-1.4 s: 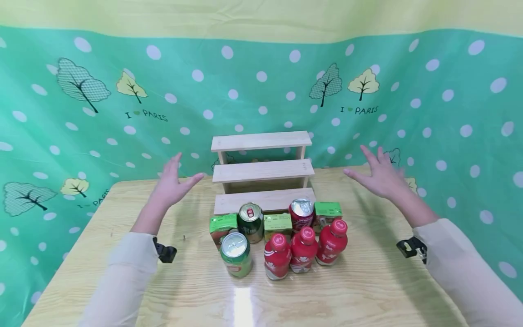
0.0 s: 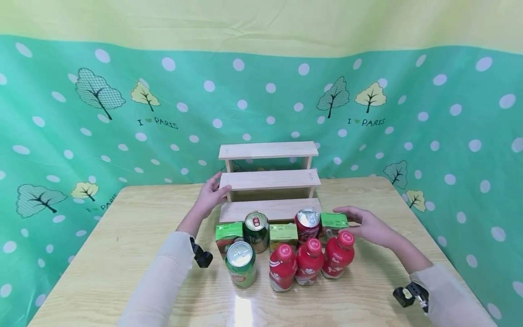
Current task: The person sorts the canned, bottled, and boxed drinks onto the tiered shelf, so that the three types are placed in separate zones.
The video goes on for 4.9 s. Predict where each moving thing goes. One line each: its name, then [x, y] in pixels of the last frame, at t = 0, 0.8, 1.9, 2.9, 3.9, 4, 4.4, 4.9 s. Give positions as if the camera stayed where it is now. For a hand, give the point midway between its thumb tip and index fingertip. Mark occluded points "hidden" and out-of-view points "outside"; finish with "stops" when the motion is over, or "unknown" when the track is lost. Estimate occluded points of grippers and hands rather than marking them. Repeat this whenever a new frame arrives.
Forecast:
green mixed-fruit juice box: [333, 225] [339, 211] [317, 148] [277, 130] [250, 132] [249, 132] [245, 137] [242, 138]
right hand: [335, 223] [345, 202] [322, 135] [279, 113] [250, 118] [249, 117] [244, 121] [243, 121]

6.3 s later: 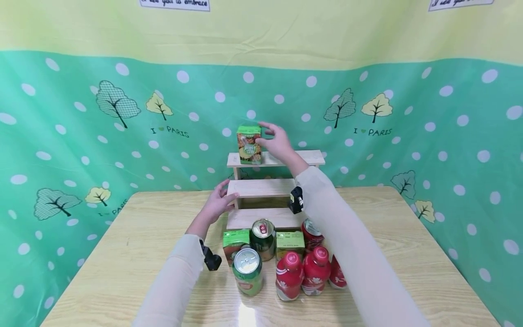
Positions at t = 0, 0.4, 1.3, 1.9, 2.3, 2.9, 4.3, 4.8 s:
right hand: [254, 130] [258, 135] [277, 185] [291, 222] [289, 231] [283, 237] [283, 243] [284, 231]

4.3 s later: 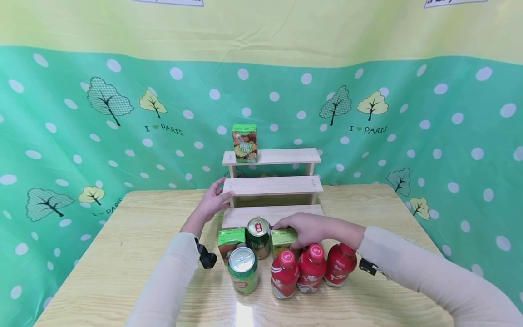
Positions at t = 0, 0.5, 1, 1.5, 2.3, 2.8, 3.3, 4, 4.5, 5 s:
yellow juice box: [284, 242] [286, 235] [287, 224] [290, 203] [294, 172] [289, 151] [284, 143] [275, 142] [270, 143] [270, 143]
right hand: [279, 242] [279, 230] [282, 214] [289, 193] [292, 159] [286, 137] [282, 129] [273, 129] [267, 130] [265, 129]

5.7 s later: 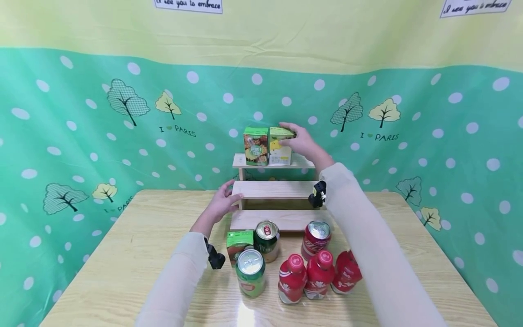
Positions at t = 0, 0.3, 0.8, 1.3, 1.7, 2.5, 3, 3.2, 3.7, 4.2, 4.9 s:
green and red apple juice box: [239, 244] [239, 244] [239, 244] [239, 244] [239, 244] [239, 244] [239, 244] [239, 244] [239, 244] [239, 243] [237, 230]
right hand: [276, 131] [278, 129] [276, 139] [263, 167] [252, 201] [239, 230] [240, 237] [240, 240] [239, 243] [238, 241] [234, 218]

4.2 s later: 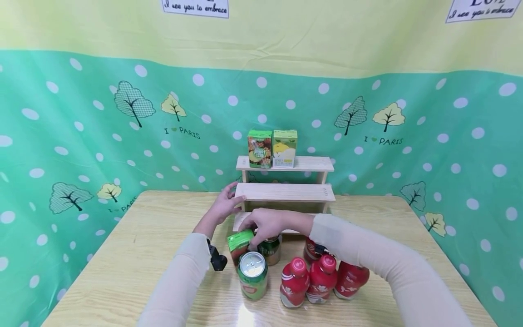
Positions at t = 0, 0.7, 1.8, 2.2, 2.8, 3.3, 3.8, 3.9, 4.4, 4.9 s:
green and red apple juice box: [241, 245] [240, 232] [255, 200] [272, 187] [308, 169] [326, 165] [334, 160] [335, 159] [330, 151] [317, 152]
right hand: [240, 243] [237, 220] [257, 185] [275, 170] [314, 154] [334, 151] [343, 146] [344, 145] [338, 138] [325, 138]

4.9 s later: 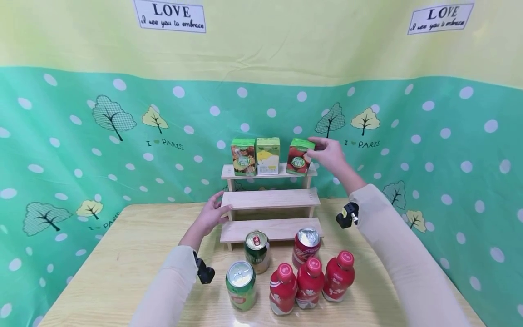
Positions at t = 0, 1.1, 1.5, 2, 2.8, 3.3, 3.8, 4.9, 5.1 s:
right hand: [306, 143] [297, 141] [295, 141] [294, 140] [302, 143] [316, 158] [321, 187] [336, 251] [339, 260]

